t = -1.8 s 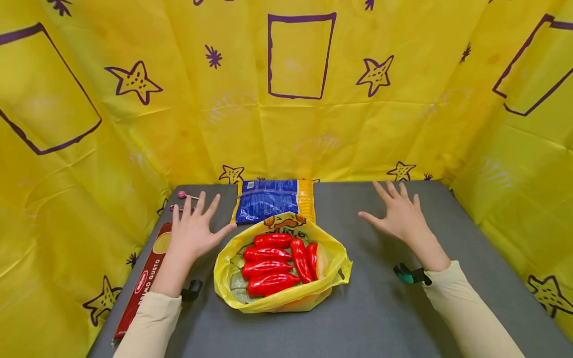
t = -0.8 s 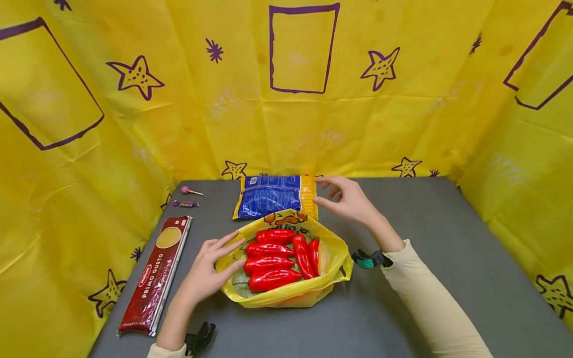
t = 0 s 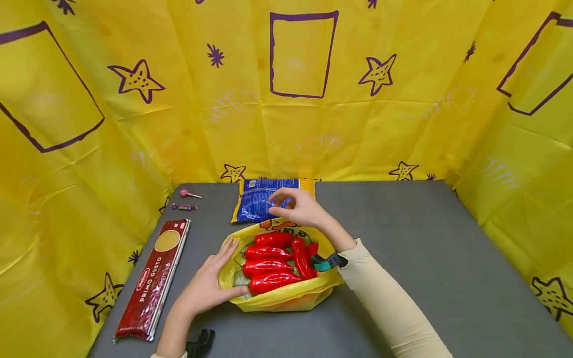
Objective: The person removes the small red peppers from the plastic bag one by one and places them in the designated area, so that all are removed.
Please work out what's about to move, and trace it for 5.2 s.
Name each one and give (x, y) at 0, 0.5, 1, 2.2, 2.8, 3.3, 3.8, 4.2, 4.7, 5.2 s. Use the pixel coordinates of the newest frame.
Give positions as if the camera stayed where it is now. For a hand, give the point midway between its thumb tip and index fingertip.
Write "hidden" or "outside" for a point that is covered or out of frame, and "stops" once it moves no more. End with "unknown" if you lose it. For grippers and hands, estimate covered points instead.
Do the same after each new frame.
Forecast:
small red pepper: (273, 240) (273, 240) (273, 240) (267, 238) (266, 238) (265, 236) (265, 233) (267, 229) (275, 219) (300, 217)
right hand: (265, 209) (254, 235) (256, 238) (260, 239) (259, 238) (258, 237) (256, 234) (258, 231) (263, 217) (290, 205)

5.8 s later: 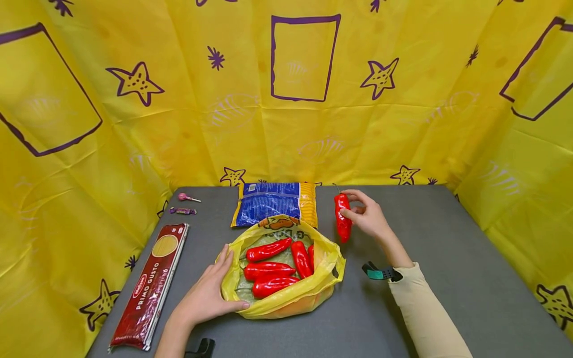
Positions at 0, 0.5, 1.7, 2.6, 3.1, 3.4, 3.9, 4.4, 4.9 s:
right hand: (339, 202) (345, 203) (338, 204) (332, 204) (312, 211) (295, 217) (265, 227) (247, 234) (247, 241)

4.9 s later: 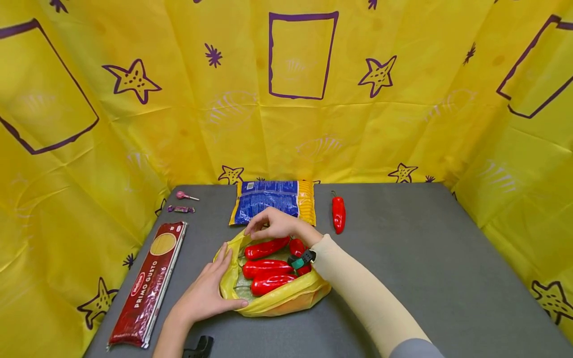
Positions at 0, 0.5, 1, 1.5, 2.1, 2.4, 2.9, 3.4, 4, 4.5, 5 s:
small red pepper: (267, 248) (267, 248) (266, 251) (266, 253) (267, 251) (269, 248) (282, 244) (296, 234) (321, 225) (330, 222) (342, 217)
right hand: (245, 239) (248, 246) (251, 253) (249, 258) (248, 255) (249, 253) (260, 247) (278, 227) (310, 212) (320, 208) (335, 204)

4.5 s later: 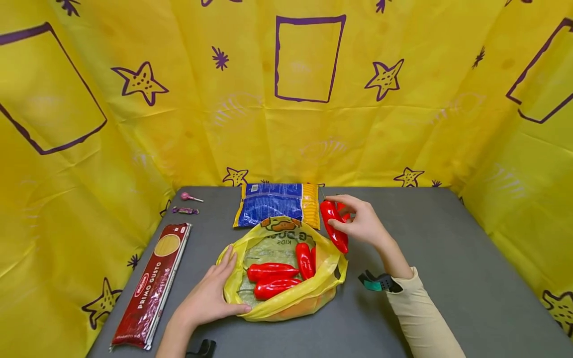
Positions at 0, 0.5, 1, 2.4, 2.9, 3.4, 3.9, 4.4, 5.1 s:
small red pepper: (335, 226) (347, 221) (365, 216) (370, 218) stops
right hand: (325, 211) (340, 207) (361, 202) (370, 207) (371, 206) (373, 204) (370, 188) (344, 193) (298, 214)

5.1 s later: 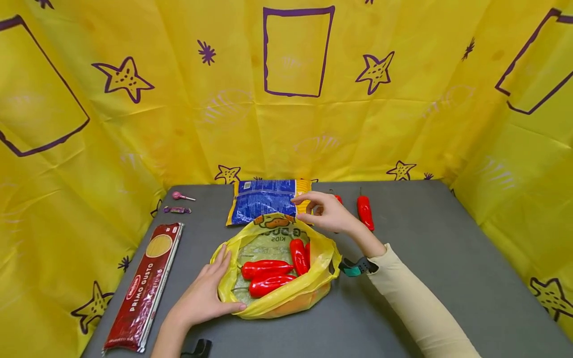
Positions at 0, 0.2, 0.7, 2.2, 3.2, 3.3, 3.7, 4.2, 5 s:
small red pepper: (266, 270) (266, 270) (266, 270) (267, 270) (267, 265) (267, 263) (269, 256) (280, 243) (316, 232)
right hand: (291, 211) (283, 214) (260, 232) (249, 273) (246, 268) (246, 266) (248, 257) (261, 240) (303, 221)

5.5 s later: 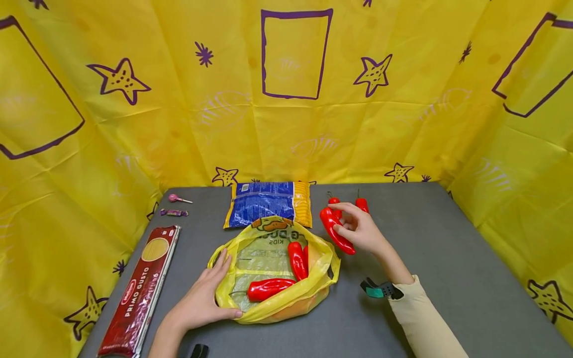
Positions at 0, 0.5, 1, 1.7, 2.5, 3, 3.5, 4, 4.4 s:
small red pepper: (337, 231) (358, 226) (383, 217) (389, 211) (388, 212) (389, 212) (390, 213) (390, 213) hidden
right hand: (329, 219) (354, 213) (382, 206) (387, 202) (388, 201) (389, 200) (391, 199) (373, 194) (349, 204)

